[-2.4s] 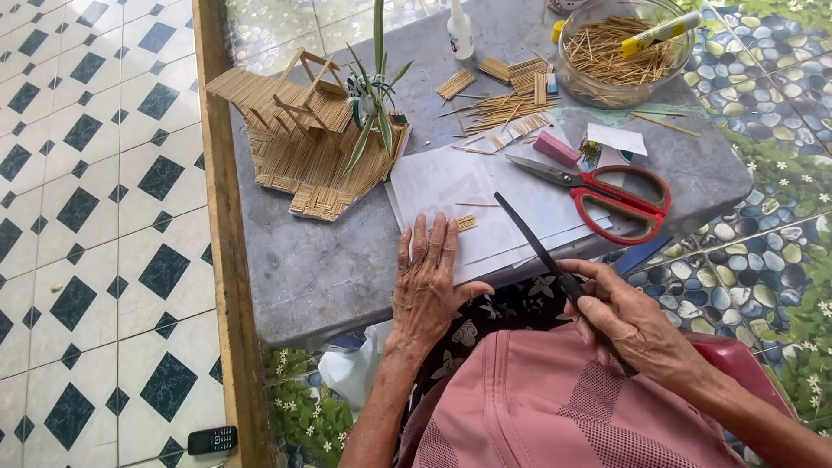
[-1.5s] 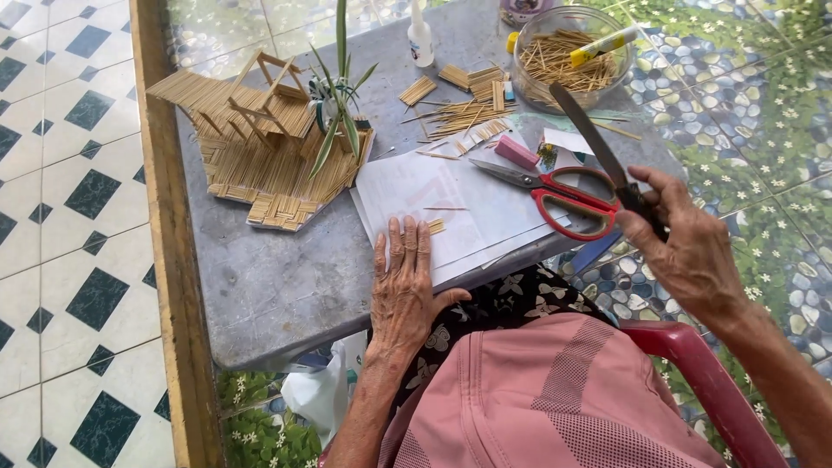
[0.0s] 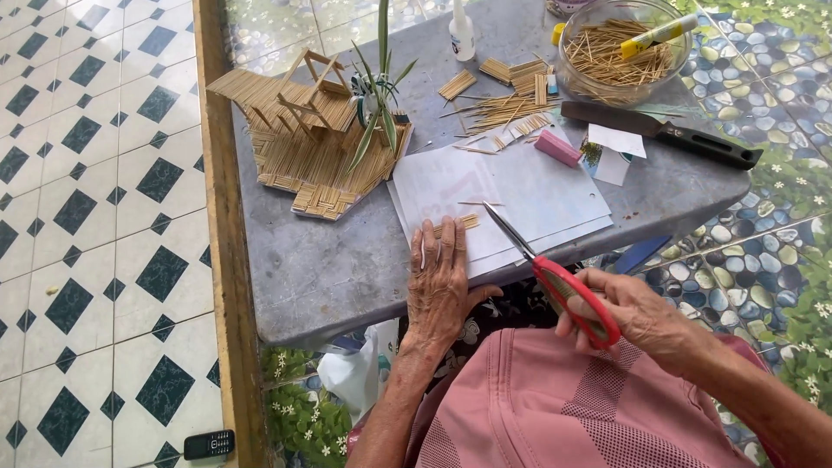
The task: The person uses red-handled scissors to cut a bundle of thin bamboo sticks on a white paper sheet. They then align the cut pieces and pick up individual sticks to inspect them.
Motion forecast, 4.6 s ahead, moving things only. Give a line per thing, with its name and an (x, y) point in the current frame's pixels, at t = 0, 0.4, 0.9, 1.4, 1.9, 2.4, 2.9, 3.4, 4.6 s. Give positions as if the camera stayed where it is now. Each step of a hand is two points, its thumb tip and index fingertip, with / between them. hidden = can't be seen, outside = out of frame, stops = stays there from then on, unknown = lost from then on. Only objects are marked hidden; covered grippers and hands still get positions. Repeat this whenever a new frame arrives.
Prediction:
red-handled scissors: (546, 270) (516, 280) (512, 276) (508, 278) (501, 279) (500, 281) (501, 279) (501, 279) (548, 191)
right hand: (569, 298)/(557, 302) (522, 317)/(522, 312) (522, 304)/(521, 304) (521, 309)/(519, 309) (512, 312)/(517, 302) (512, 314)/(515, 300) (511, 310)/(514, 300) (510, 313)/(515, 302) (576, 209)/(572, 175)

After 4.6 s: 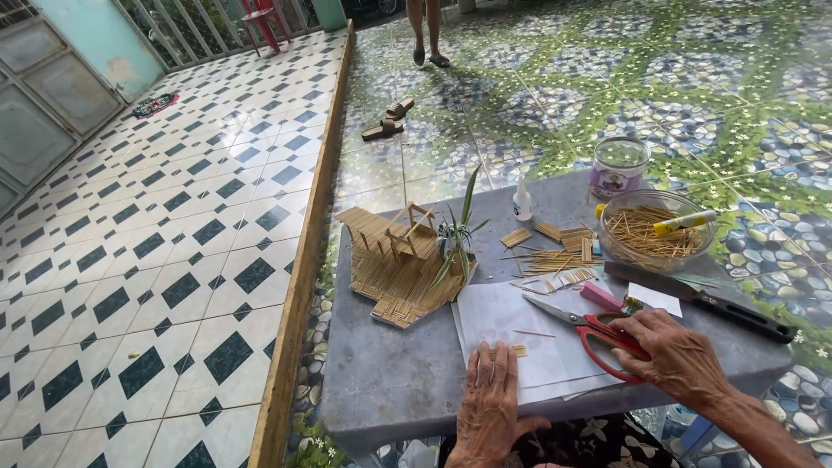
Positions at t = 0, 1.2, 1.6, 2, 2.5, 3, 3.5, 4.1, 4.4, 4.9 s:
left hand: (551, 428)/(510, 349) (544, 420)/(510, 350) (544, 416)/(510, 349) (539, 414)/(501, 349) (535, 411)/(494, 348) (534, 408)/(490, 349) (531, 408)/(488, 348) (512, 383)/(487, 351) (513, 380)/(487, 352) (501, 369)/(487, 353)
right hand: (619, 351)/(614, 321) (534, 384)/(514, 339) (523, 385)/(513, 339) stops

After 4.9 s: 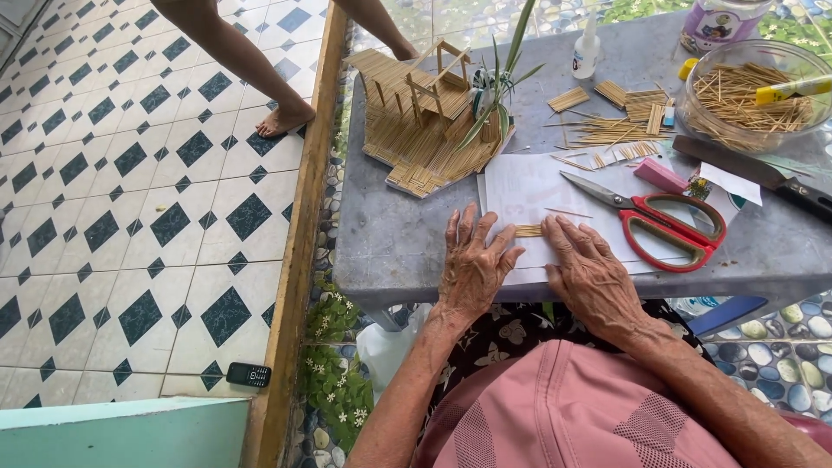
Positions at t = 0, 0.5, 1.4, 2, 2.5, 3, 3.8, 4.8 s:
left hand: (526, 246)/(512, 228) (525, 246)/(511, 229) (518, 242)/(510, 228) (514, 242)/(511, 225) (522, 246)/(515, 229) (521, 246)/(517, 227) (521, 245)/(515, 226) (505, 238)/(498, 229)
right hand: (548, 263)/(547, 215) (548, 263)/(545, 217) (538, 262)/(531, 230) (537, 264)/(530, 231) (536, 264)/(531, 233) (550, 257)/(541, 221) (556, 255)/(549, 215) (564, 253)/(550, 218)

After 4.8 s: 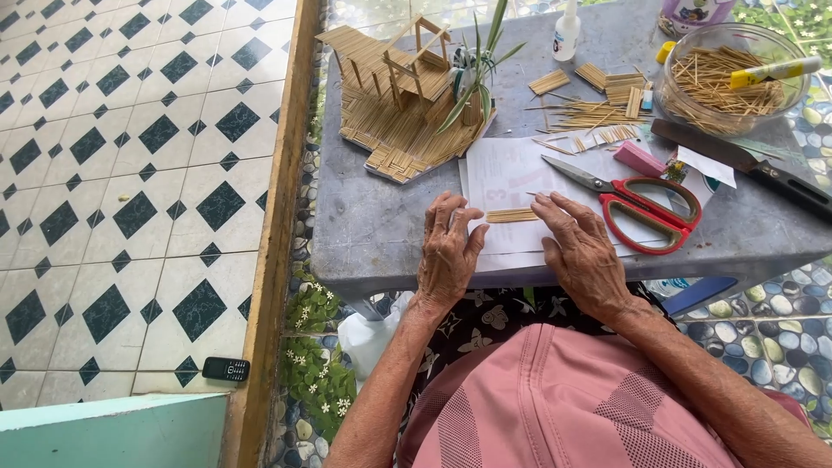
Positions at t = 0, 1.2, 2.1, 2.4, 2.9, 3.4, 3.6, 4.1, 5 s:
left hand: (487, 223)/(479, 213) (479, 217)/(474, 205) (479, 220)/(478, 216) (469, 218)/(473, 215) (468, 217)/(474, 214) (479, 235)/(482, 230) (479, 237)/(482, 234) (489, 227)/(487, 215) (494, 232)/(492, 214)
right hand: (546, 236)/(532, 201) (554, 230)/(535, 209) (538, 238)/(544, 236) (539, 246)/(536, 240) (539, 246)/(523, 236) (540, 245)/(522, 236) (541, 247)/(523, 239) (554, 242)/(542, 239) (559, 253)/(541, 233)

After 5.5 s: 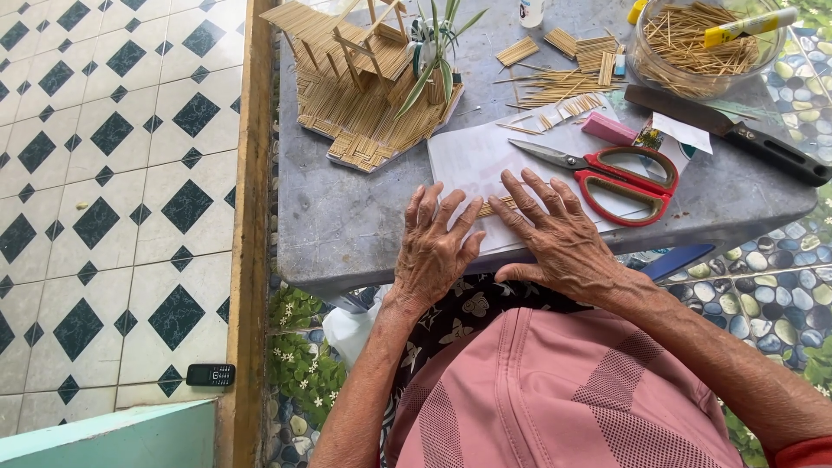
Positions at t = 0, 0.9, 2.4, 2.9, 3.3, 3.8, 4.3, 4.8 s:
left hand: (483, 229)/(478, 202) (488, 231)/(476, 204) (469, 230)/(468, 201) (469, 229)/(467, 200) (453, 214)/(451, 213) (447, 208)/(431, 231) (450, 211)/(439, 228) (448, 209)/(446, 212)

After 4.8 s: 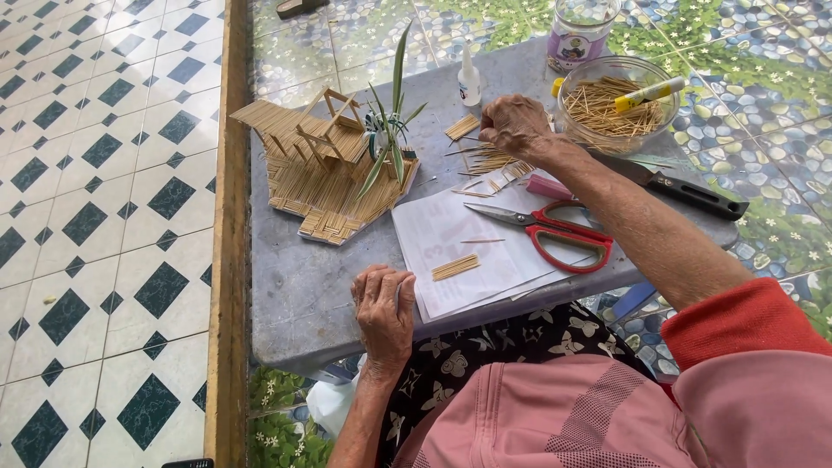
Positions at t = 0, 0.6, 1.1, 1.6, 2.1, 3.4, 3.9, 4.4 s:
right hand: (479, 134)/(491, 138) (486, 139)/(489, 127) (488, 219)/(488, 218) (501, 278)/(495, 277) (500, 279)/(496, 275) (502, 230)/(503, 232) unknown

